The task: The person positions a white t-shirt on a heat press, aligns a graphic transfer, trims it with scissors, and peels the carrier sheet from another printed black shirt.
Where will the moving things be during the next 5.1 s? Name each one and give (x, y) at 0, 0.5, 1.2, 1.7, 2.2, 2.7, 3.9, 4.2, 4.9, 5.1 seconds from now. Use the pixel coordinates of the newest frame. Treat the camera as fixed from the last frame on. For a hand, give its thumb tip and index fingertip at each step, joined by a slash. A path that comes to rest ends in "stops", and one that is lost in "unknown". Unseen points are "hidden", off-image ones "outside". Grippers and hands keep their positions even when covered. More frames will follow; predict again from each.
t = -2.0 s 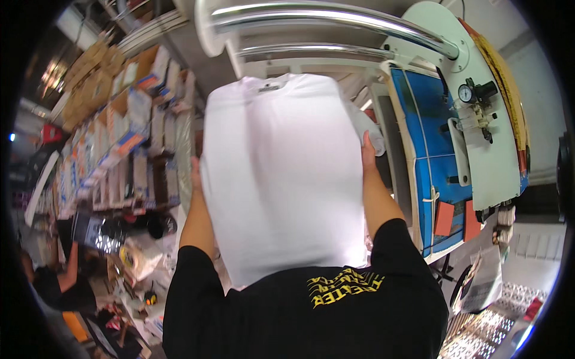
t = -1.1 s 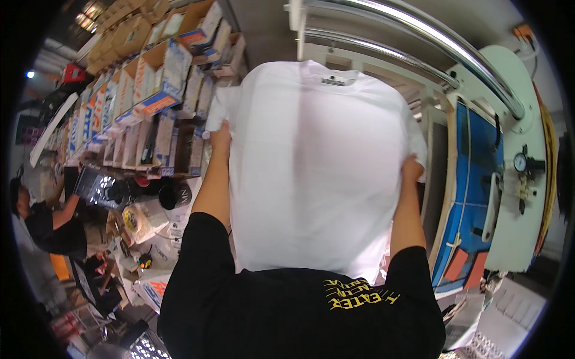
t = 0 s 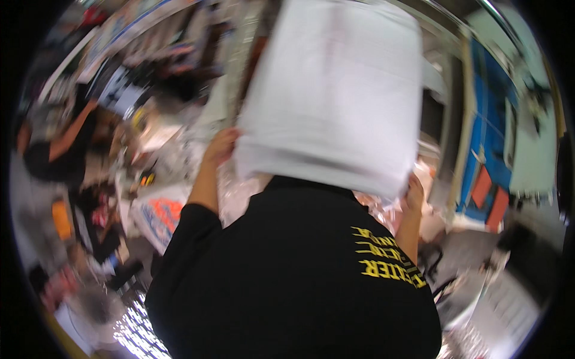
white t-shirt: (334, 94) (357, 116) stops
Apex Heritage car graphic transfer sheet: (162, 218) (170, 226) (167, 230) (188, 222) (137, 196) (159, 160) (326, 88) (328, 97) (332, 109) (333, 109)
black-handled scissors: hidden hidden hidden hidden hidden hidden hidden (549, 215) (358, 195) (358, 197)
left hand: (237, 133)/(242, 135) (188, 179)/(173, 179) (159, 211)/(154, 209) (148, 203)/(146, 201) (117, 197)/(114, 182) (240, 284)/(261, 264) (354, 112)/(351, 92) (345, 160)/(357, 154) (351, 161)/(358, 160) (352, 161)/(360, 160)
right hand: (409, 175)/(405, 170) (552, 179)/(552, 178) unknown

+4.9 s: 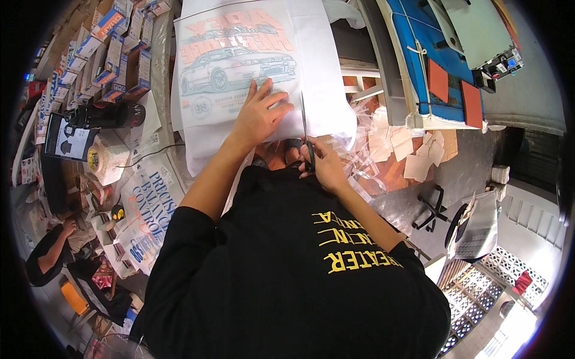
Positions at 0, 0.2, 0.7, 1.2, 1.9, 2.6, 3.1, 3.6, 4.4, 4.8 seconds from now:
Apex Heritage car graphic transfer sheet: (238, 67) (238, 66) (240, 71) (239, 83) (239, 97) (227, 64) (230, 66) (231, 64) (229, 79) (227, 85)
black-handled scissors: (307, 144) (308, 145) (307, 130) (309, 103) (305, 72) (302, 139) (301, 136) (300, 137) (298, 111) (298, 89)
left hand: (283, 111)/(289, 107) (283, 111)/(290, 106) (290, 119)/(297, 111) (289, 133)/(299, 125) (261, 120)/(240, 102) (275, 106)/(276, 85) (281, 111)/(284, 96) (285, 104)/(287, 99) (286, 114)/(290, 109) (285, 121)/(287, 117)
right hand: (301, 147)/(300, 139) (300, 150)/(301, 142) (299, 131)/(300, 127) (309, 109)/(302, 105) (300, 66)/(300, 72) (300, 148)/(295, 141) (294, 142)/(294, 135) (293, 143)/(294, 137) (295, 113)/(290, 110) (297, 95)/(289, 95)

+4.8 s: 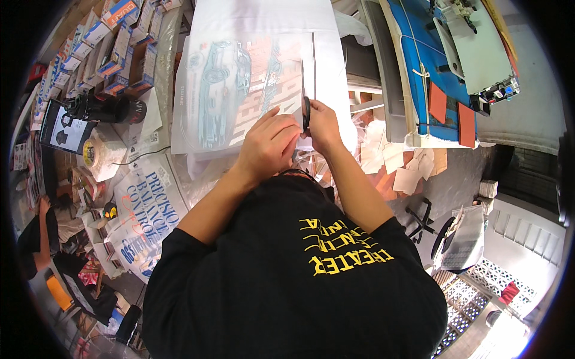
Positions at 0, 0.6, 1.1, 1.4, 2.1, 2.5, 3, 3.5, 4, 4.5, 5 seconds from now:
Apex Heritage car graphic transfer sheet: (241, 92) (242, 96) (236, 59) (239, 66) (239, 70) (239, 75) (237, 89) (236, 95) (246, 62) (241, 73) (240, 76)
black-handled scissors: (305, 101) (313, 77) (319, 158) (299, 149) (299, 140) (299, 131) (303, 104) (303, 81) (329, 132) (301, 159) (300, 153)
left hand: (295, 133)/(298, 130) (279, 130)/(263, 112) (259, 105)/(261, 83) (281, 123)/(284, 105) (286, 121)/(290, 116) (287, 125)/(293, 119) (288, 135)/(295, 128) (288, 148)/(280, 122) (242, 94)/(242, 69) (276, 123)/(283, 118) (283, 125)/(291, 118)
right hand: (305, 107)/(296, 107) (311, 71)/(308, 75) (317, 164)/(316, 154) (292, 156)/(294, 150) (292, 141)/(292, 141) (292, 132)/(293, 134) (301, 108)/(297, 108) (302, 77)/(301, 82) (329, 137)/(329, 126) (296, 165)/(297, 157) (293, 154)/(294, 151)

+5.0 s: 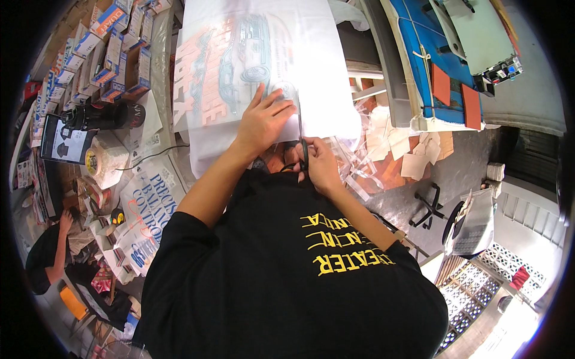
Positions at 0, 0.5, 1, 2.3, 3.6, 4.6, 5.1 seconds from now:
Apex Heritage car graphic transfer sheet: (236, 70) (237, 77) (234, 98) (252, 43) (257, 36) stops
black-handled scissors: (304, 144) (304, 116) (305, 86) hidden hidden hidden hidden
left hand: (284, 116)/(291, 109) (287, 123)/(295, 116) (283, 150)/(291, 140) (228, 94)/(224, 78) (215, 99)/(210, 80) (211, 100)/(208, 85) (210, 101)/(208, 87)
right hand: (296, 145)/(297, 142) (299, 120)/(298, 119) (305, 93)/(301, 89) (514, 33)/(514, 28) (312, 86)/(316, 68) stops

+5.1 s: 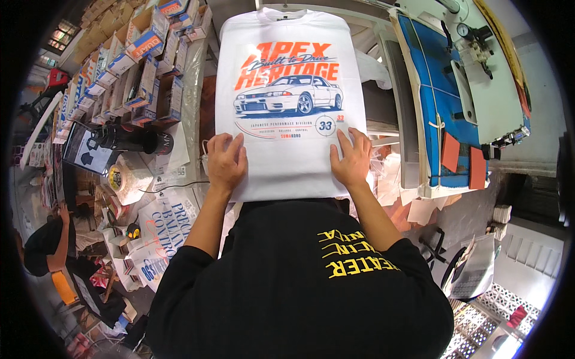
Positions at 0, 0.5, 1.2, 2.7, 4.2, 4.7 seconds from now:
left hand: (241, 150)/(241, 137) (244, 150)/(243, 136) (242, 150)/(243, 136) (209, 105)/(220, 105) (187, 116)/(193, 94) (205, 113)/(205, 104)
right hand: (334, 147)/(340, 133) (336, 147)/(342, 133) (336, 148)/(343, 133) (369, 105)/(363, 105) (387, 100)/(389, 94) (369, 111)/(373, 101)

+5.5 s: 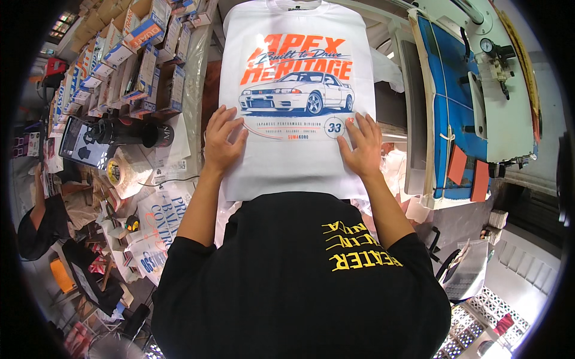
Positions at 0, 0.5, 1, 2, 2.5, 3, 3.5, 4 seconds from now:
Apex Heritage car graphic transfer sheet: (296, 88) (297, 87) (297, 87) (296, 89) (298, 85) (279, 84) hidden hidden
heat press head with blue platen: (467, 108) (467, 108) (467, 108) (468, 108) (461, 108) (393, 104) (310, 101) (322, 112)
left hand: (243, 132)/(241, 121) (220, 95)/(229, 97) (192, 113)/(192, 95) (240, 149)/(242, 135) (243, 145)/(243, 134) (244, 141)/(244, 132) (206, 177)/(205, 173) (251, 248)/(252, 248)
right hand: (341, 138)/(349, 122) (371, 104)/(358, 110) (399, 109)/(404, 96) (496, 160)/(502, 165) (483, 150)/(488, 161) (423, 153)/(494, 144) (331, 148)/(417, 114) (330, 137)/(402, 101)

